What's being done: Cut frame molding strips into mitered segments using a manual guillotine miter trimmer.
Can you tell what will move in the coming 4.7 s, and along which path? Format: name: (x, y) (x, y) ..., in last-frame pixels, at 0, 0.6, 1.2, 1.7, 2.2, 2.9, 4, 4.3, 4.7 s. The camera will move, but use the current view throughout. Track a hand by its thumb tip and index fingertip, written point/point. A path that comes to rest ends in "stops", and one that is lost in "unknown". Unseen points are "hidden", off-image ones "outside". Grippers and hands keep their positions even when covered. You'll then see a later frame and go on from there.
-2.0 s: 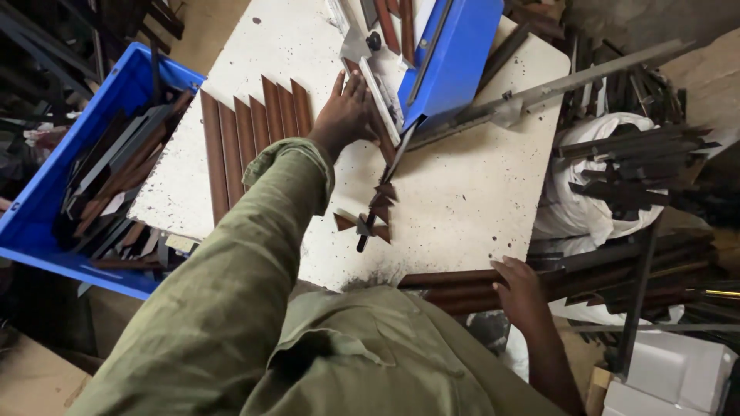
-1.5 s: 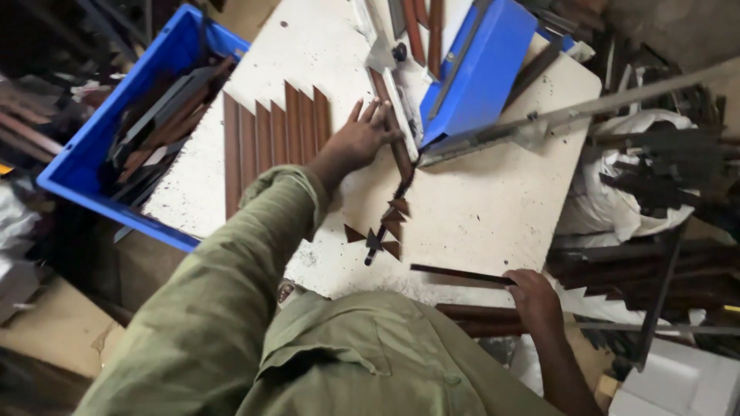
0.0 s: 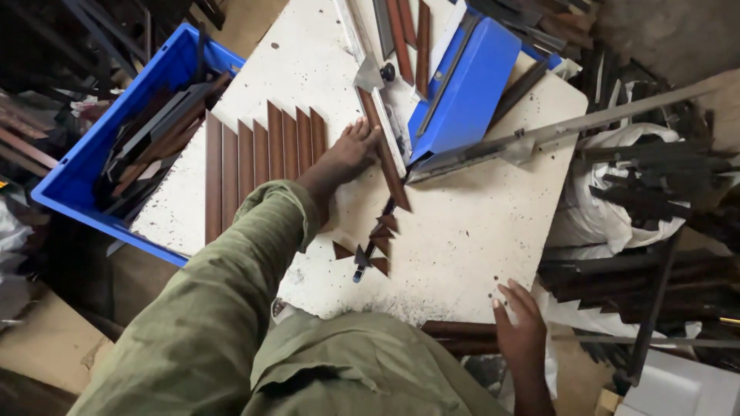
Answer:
short brown molding segment: (384, 150) (392, 128) (375, 148) (300, 218) stops
short brown molding segment: (465, 329) (465, 329) (484, 280) (380, 201) (386, 146) (391, 120) (324, 174) (331, 130) (331, 130)
short brown molding segment: (472, 347) (472, 347) (472, 347) (472, 347) (472, 347) (472, 347) (423, 242) (373, 185) (381, 160)
left hand: (373, 157)/(378, 125) (391, 146)/(384, 105) (357, 141)/(377, 136) (375, 197)/(377, 172) (368, 151)/(379, 123) (390, 145)/(386, 99) (331, 189)/(339, 175) (370, 203)/(377, 172) (366, 163)/(383, 139)
right hand: (495, 301)/(501, 287) (507, 302)/(512, 289) (510, 296)/(509, 283) (417, 231)/(423, 216) (484, 302)/(488, 285) (510, 300)/(515, 283) (462, 255)/(463, 236) (428, 256)/(431, 237) (485, 304)/(493, 289)

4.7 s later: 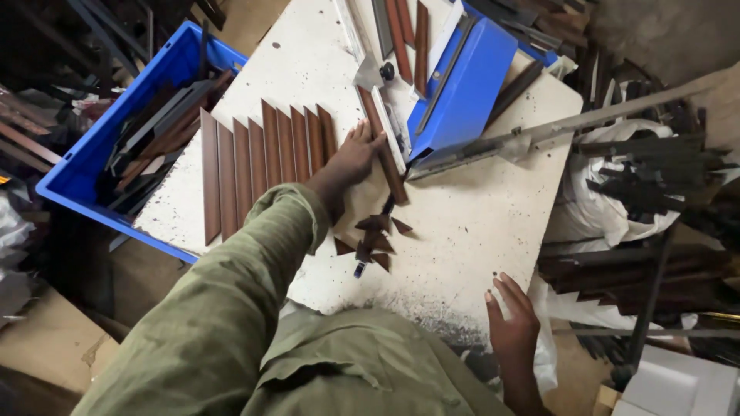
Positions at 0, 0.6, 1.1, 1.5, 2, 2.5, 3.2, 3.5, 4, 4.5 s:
bunch of brown mitered segments: (254, 164) (254, 164) (254, 164) (254, 164) (246, 211) (275, 182) (160, 123) (112, 172) hidden hidden
short brown molding segment: (383, 146) (389, 128) (387, 125) (383, 149) (317, 181) hidden hidden hidden hidden hidden
left hand: (366, 154)/(384, 130) (384, 139)/(387, 103) (377, 129)/(385, 111) (374, 145)/(389, 135) (232, 178)/(221, 159) (281, 158)/(260, 157) (143, 351)/(131, 340) (153, 371)/(141, 362) (148, 346)/(141, 328) (257, 331)/(255, 305)
right hand: (487, 294)/(495, 280) (508, 277)/(517, 264) (503, 279)/(506, 270) (431, 259)/(430, 249) (349, 203)/(351, 181) (291, 184)/(291, 180) (177, 102)/(169, 117) (123, 94)/(146, 107) (254, 260)/(237, 231) (482, 278)/(496, 257)

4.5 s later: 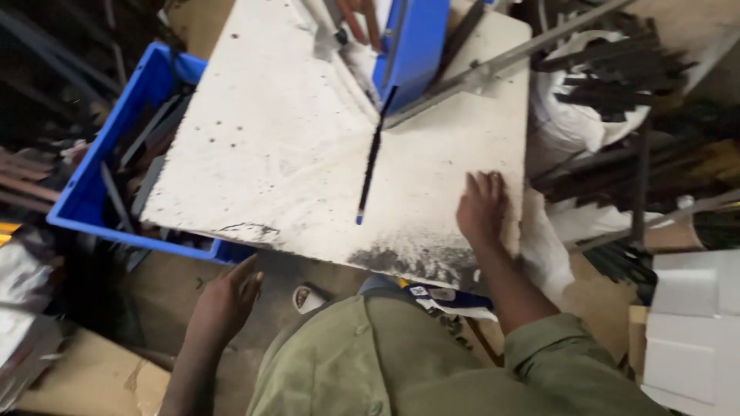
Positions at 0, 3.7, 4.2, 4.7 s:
right hand: (462, 195)/(469, 173) outside outside unknown

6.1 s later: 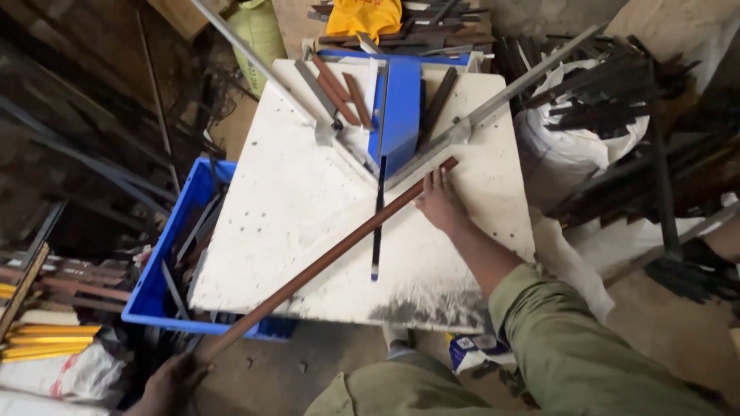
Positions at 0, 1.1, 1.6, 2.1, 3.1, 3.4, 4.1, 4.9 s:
long brown molding strip: (310, 273) (316, 256) (286, 267) (241, 298) (304, 270) (292, 277) (238, 303) (300, 274)
short brown mitered segment: hidden hidden hidden (408, 194) (408, 214) stops
short brown mitered segment: hidden hidden hidden hidden hidden hidden (408, 199) (421, 235)
left hand: (207, 368)/(201, 363) (301, 271)/(310, 249) (304, 266)/(314, 240) (302, 268)/(311, 245) (295, 279)/(303, 264) (299, 276)/(307, 261) (305, 271)/(313, 258) (296, 283)/(301, 266)
right hand: (412, 201)/(428, 171) (413, 194)/(432, 166) (418, 189)/(438, 163) (422, 240)/(430, 213) (412, 200)/(427, 175) (417, 198)/(434, 175) (418, 234)/(425, 213) (418, 202)/(423, 180)

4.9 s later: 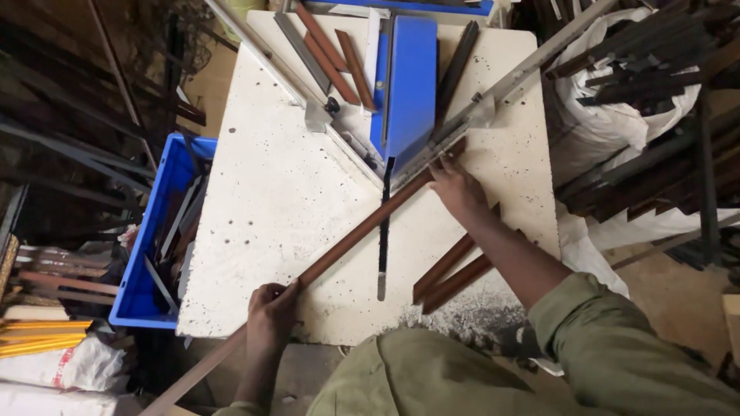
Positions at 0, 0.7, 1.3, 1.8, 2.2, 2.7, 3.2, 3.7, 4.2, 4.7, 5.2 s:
long brown molding strip: (298, 283) (284, 284) (232, 329) (299, 305) (309, 269) (288, 273) (238, 315) (273, 324) (300, 283) (284, 277) (239, 313)
short brown mitered segment: hidden hidden (430, 217) (457, 273) stops
short brown mitered segment: hidden hidden hidden hidden hidden hidden (432, 184) (454, 263) stops
left hand: (296, 297)/(300, 278) (305, 278)/(310, 264) (306, 277)/(309, 265) (359, 269)/(367, 255) (284, 309)/(289, 282) (288, 282)/(295, 265) (293, 278)/(300, 263) (352, 277)/(361, 261) (288, 305)/(293, 285) (299, 273)/(303, 257) (301, 275)/(305, 260)
right hand: (428, 188)/(432, 162) (428, 175)/(444, 147) (428, 230)/(430, 199) (410, 226)/(403, 204) (424, 181)/(438, 153) (426, 169)/(440, 141) (425, 205)/(425, 172) (404, 248)/(399, 220) (417, 193)/(431, 165) (424, 171)/(440, 145) (423, 197)/(427, 162)

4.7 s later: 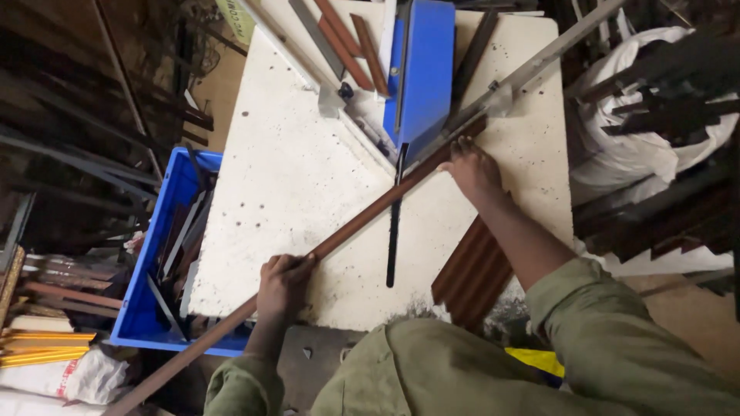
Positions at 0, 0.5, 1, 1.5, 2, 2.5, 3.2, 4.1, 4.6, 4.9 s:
long brown molding strip: (295, 273) (249, 310) (253, 325) (258, 327) (309, 263) (295, 261) (234, 309) (324, 263) (311, 258) (286, 269)
short brown mitered segment: hidden (444, 157) (440, 175) (464, 247) stops
short brown mitered segment: hidden hidden hidden hidden hidden hidden (448, 170) (460, 232) stops
left hand: (309, 269)/(314, 254) (312, 272)/(316, 256) (309, 286)/(315, 270) (343, 275)/(351, 263) (301, 284)/(305, 266) (314, 252)/(319, 240) (317, 255)/(321, 245) (307, 287)/(311, 269) (302, 273)/(303, 260) (306, 263)/(309, 250)
right hand: (438, 166)/(456, 139) (437, 193)/(442, 156) (429, 182)/(435, 163) (428, 249)/(432, 226) (435, 174)/(452, 144) (445, 154)/(457, 131) (439, 171)/(453, 155) (448, 177)/(459, 149) (443, 161)/(452, 131) (446, 155)/(458, 136)

